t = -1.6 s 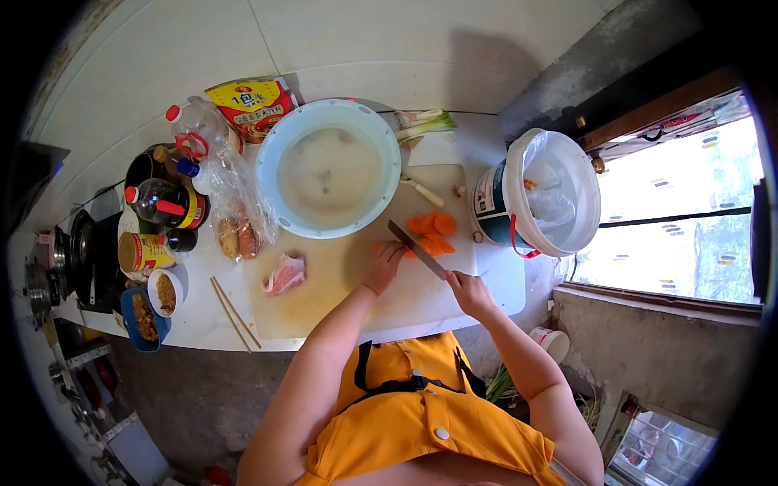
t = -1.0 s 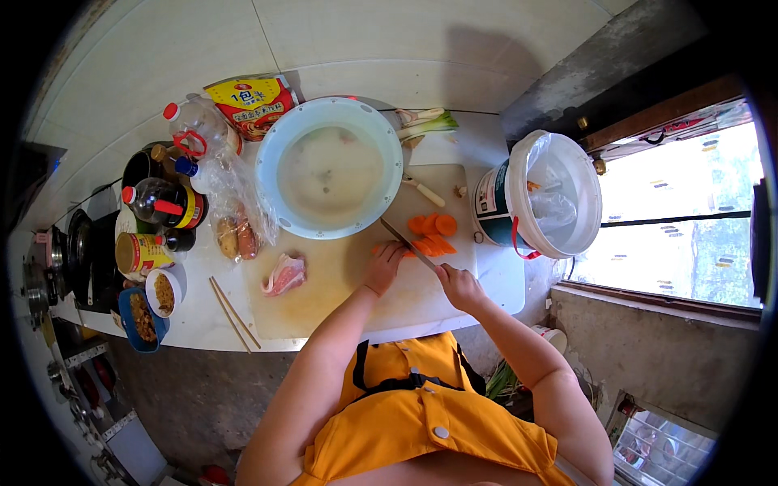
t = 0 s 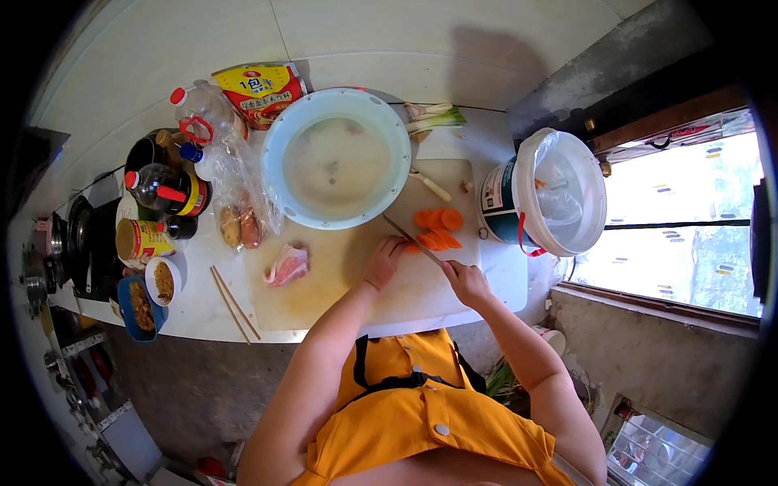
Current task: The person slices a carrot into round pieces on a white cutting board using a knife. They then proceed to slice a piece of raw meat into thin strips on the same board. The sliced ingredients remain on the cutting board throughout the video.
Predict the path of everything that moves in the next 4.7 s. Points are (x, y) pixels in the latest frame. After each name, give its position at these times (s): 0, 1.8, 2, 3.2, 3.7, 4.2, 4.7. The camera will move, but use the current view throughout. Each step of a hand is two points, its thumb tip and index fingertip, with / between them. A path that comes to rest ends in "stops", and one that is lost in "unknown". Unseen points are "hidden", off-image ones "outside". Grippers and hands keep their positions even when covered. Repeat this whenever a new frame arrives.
steel cleaver knife: (416, 243) (410, 240) (412, 245) (395, 245) (403, 249) (409, 255) (392, 247)
right hand: (444, 265)/(445, 267) (438, 261)/(439, 264) (443, 266)/(445, 271) (420, 262)/(420, 259) (434, 271)/(435, 271) (441, 276)/(444, 279) (417, 265)/(421, 265)

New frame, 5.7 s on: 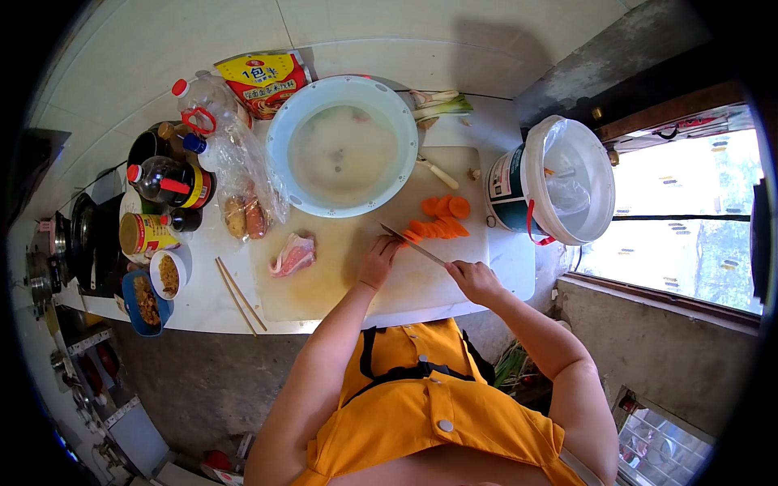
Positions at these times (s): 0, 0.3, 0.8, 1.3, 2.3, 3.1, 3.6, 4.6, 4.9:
steel cleaver knife: (415, 245) (414, 244) (399, 241) (403, 243) (394, 238) (402, 242) (409, 248) (395, 241) (412, 245)
left hand: (398, 249)/(401, 242) (398, 249)/(401, 242) (394, 254)/(401, 246) (392, 252)/(398, 244) (392, 253)/(399, 246) (390, 254)/(395, 246) (389, 253)/(394, 246) (387, 255)/(393, 246) (389, 246)/(385, 233)
right hand: (447, 269)/(450, 270) (445, 265)/(449, 269) (421, 256)/(422, 254) (430, 262)/(433, 261) (418, 256)/(423, 257) (432, 263)/(435, 266) (439, 268)/(442, 273) (421, 264)/(421, 261) (439, 273)/(437, 270)

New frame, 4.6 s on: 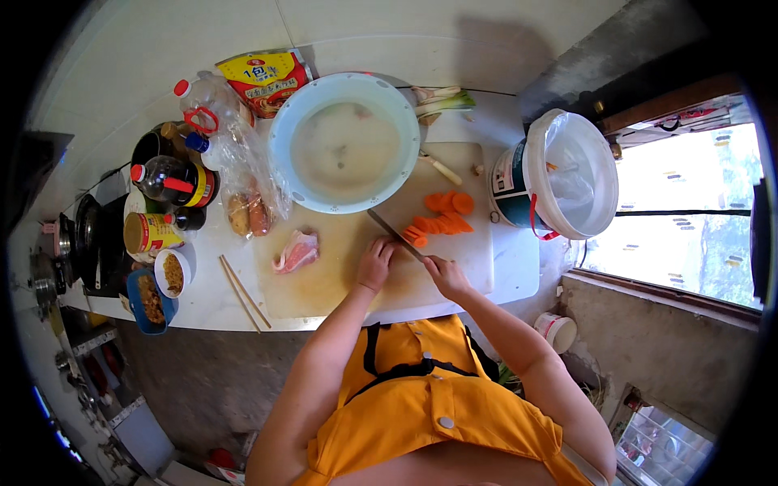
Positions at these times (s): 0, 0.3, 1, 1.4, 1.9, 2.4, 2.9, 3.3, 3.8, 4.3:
steel cleaver knife: (399, 237) (416, 241) (420, 223) (418, 205) (417, 224) (405, 227) (398, 226) (410, 227) (406, 234) (386, 246)
orange carrot piece: (396, 238) (395, 236) (399, 198) (399, 188) (400, 191) (400, 191) hidden hidden hidden hidden
pile of carrot slices: (445, 215) (445, 215) (442, 211) (446, 195) stops
raw meat with fatty tail: (298, 252) (298, 252) (298, 252) (298, 252) (298, 252) (294, 254) (310, 242) (334, 250) (338, 240) (336, 244)
left hand: (391, 252)/(396, 243) (393, 242)/(389, 230) (364, 254)/(360, 245) (369, 258)/(364, 251) (400, 244)/(398, 234) (336, 252)/(324, 232) (317, 257)/(300, 232) (320, 231)/(348, 241) (336, 260)/(338, 260) (319, 269)/(322, 267)
right hand: (425, 260)/(425, 257) (442, 269)/(441, 266) (446, 241)/(449, 240) (446, 219)/(453, 212) (443, 244)/(451, 220) (432, 262)/(437, 240) (424, 263)/(427, 242) (432, 266)/(434, 248) (431, 272)/(434, 256) (412, 283)/(415, 267)

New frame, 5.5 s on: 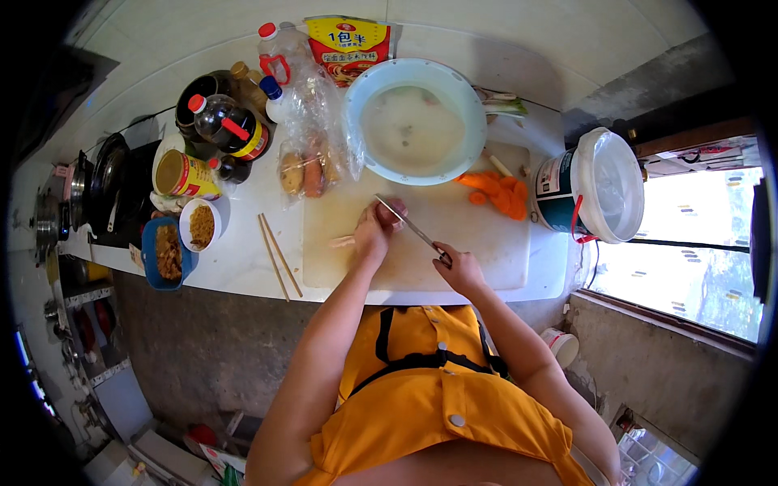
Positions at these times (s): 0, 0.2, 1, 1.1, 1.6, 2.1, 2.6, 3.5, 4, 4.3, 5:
steel cleaver knife: (410, 225) (418, 226) (403, 230) (393, 231) (388, 235) (394, 230) (399, 230) (442, 226) (448, 231) (446, 233) (426, 233)
raw meat with fatty tail: (387, 217) (388, 213) (383, 215) (382, 218) (381, 220) (380, 219) (376, 223) (381, 222) (396, 252) (398, 253) (406, 234)
left hand: (395, 220)/(382, 202) (399, 224)/(395, 203) (378, 229)/(379, 226) (376, 233)/(376, 228) (366, 231)/(378, 237) (359, 235)/(378, 237) (353, 244)/(360, 249) (374, 213)/(370, 208) (401, 266)/(395, 235) (399, 266)/(403, 240) (421, 256)/(426, 238)
right hand: (435, 263)/(436, 246) (443, 266)/(446, 247) (426, 267)/(430, 253) (418, 265)/(423, 254) (418, 257)/(419, 257) (424, 254)/(425, 253) (429, 256)/(429, 253) (461, 259)/(460, 258) (466, 264)/(465, 263) (466, 266)/(466, 263) (462, 249)/(463, 246)

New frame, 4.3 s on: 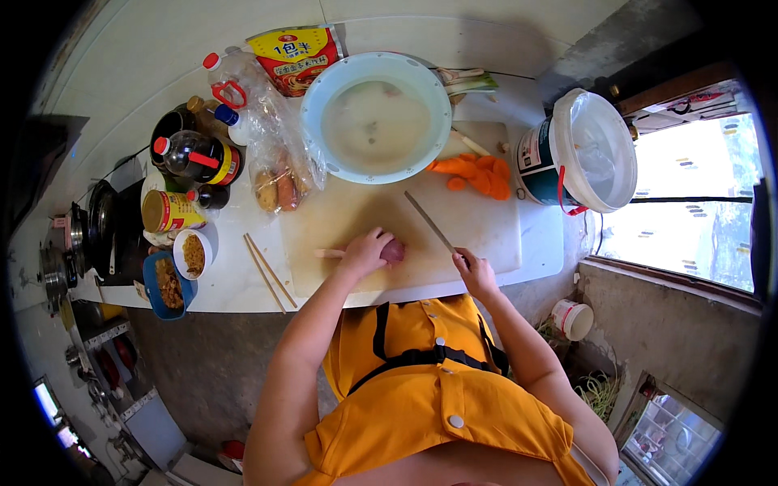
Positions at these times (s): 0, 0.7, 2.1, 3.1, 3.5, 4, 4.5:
steel cleaver knife: (430, 224) (407, 228) (413, 229) (441, 221) stops
raw meat with fatty tail: (385, 250) (390, 231) (389, 235) (389, 229) (388, 235) stops
small pink meat piece: hidden hidden hidden hidden (401, 202) (374, 194) (338, 192)
left hand: (388, 264)/(388, 237) (409, 251)/(411, 232) (407, 246)/(410, 234) (403, 243)/(405, 233) (401, 239)/(398, 223) (371, 204)/(362, 196) (397, 243)/(396, 222)
right hand: (454, 255)/(456, 252) (445, 240)/(448, 236) (448, 231)/(451, 229) (479, 223)/(480, 219) (476, 242)/(476, 240) (471, 254)/(472, 253) (466, 254)/(470, 252)

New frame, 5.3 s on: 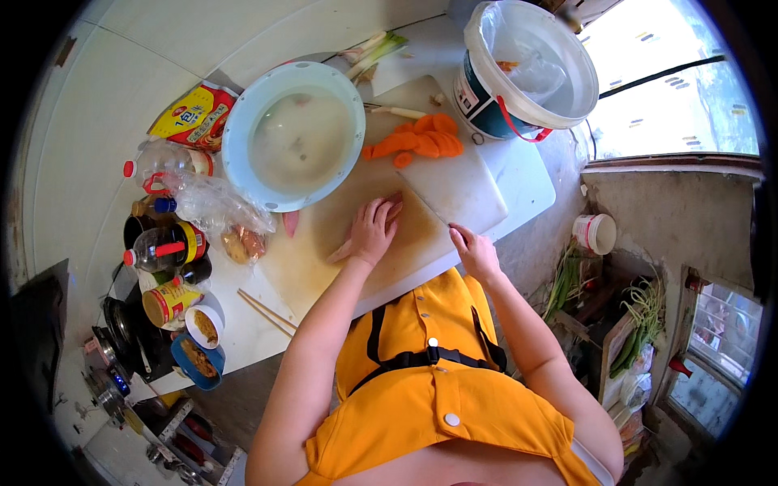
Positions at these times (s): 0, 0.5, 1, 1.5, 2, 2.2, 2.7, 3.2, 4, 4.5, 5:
steel cleaver knife: (425, 202) (410, 202) (417, 202) (434, 216) (401, 188) (415, 201) (424, 215) (426, 215) (419, 206) (424, 215) (424, 212)
left hand: (394, 222)/(389, 202) (395, 214)/(395, 200) (422, 215)/(425, 200) (420, 214)/(423, 202) (421, 214)/(419, 205) (416, 216)/(414, 207) stops
right hand: (451, 233)/(453, 227) (440, 239)/(443, 231) (446, 237)/(449, 229) (464, 249)/(465, 242) (433, 218)/(436, 210) (446, 230)/(449, 221) (459, 244)/(461, 235) (458, 245)/(460, 236) (449, 233)/(452, 223) (459, 244)/(460, 237) (455, 242)/(457, 233)

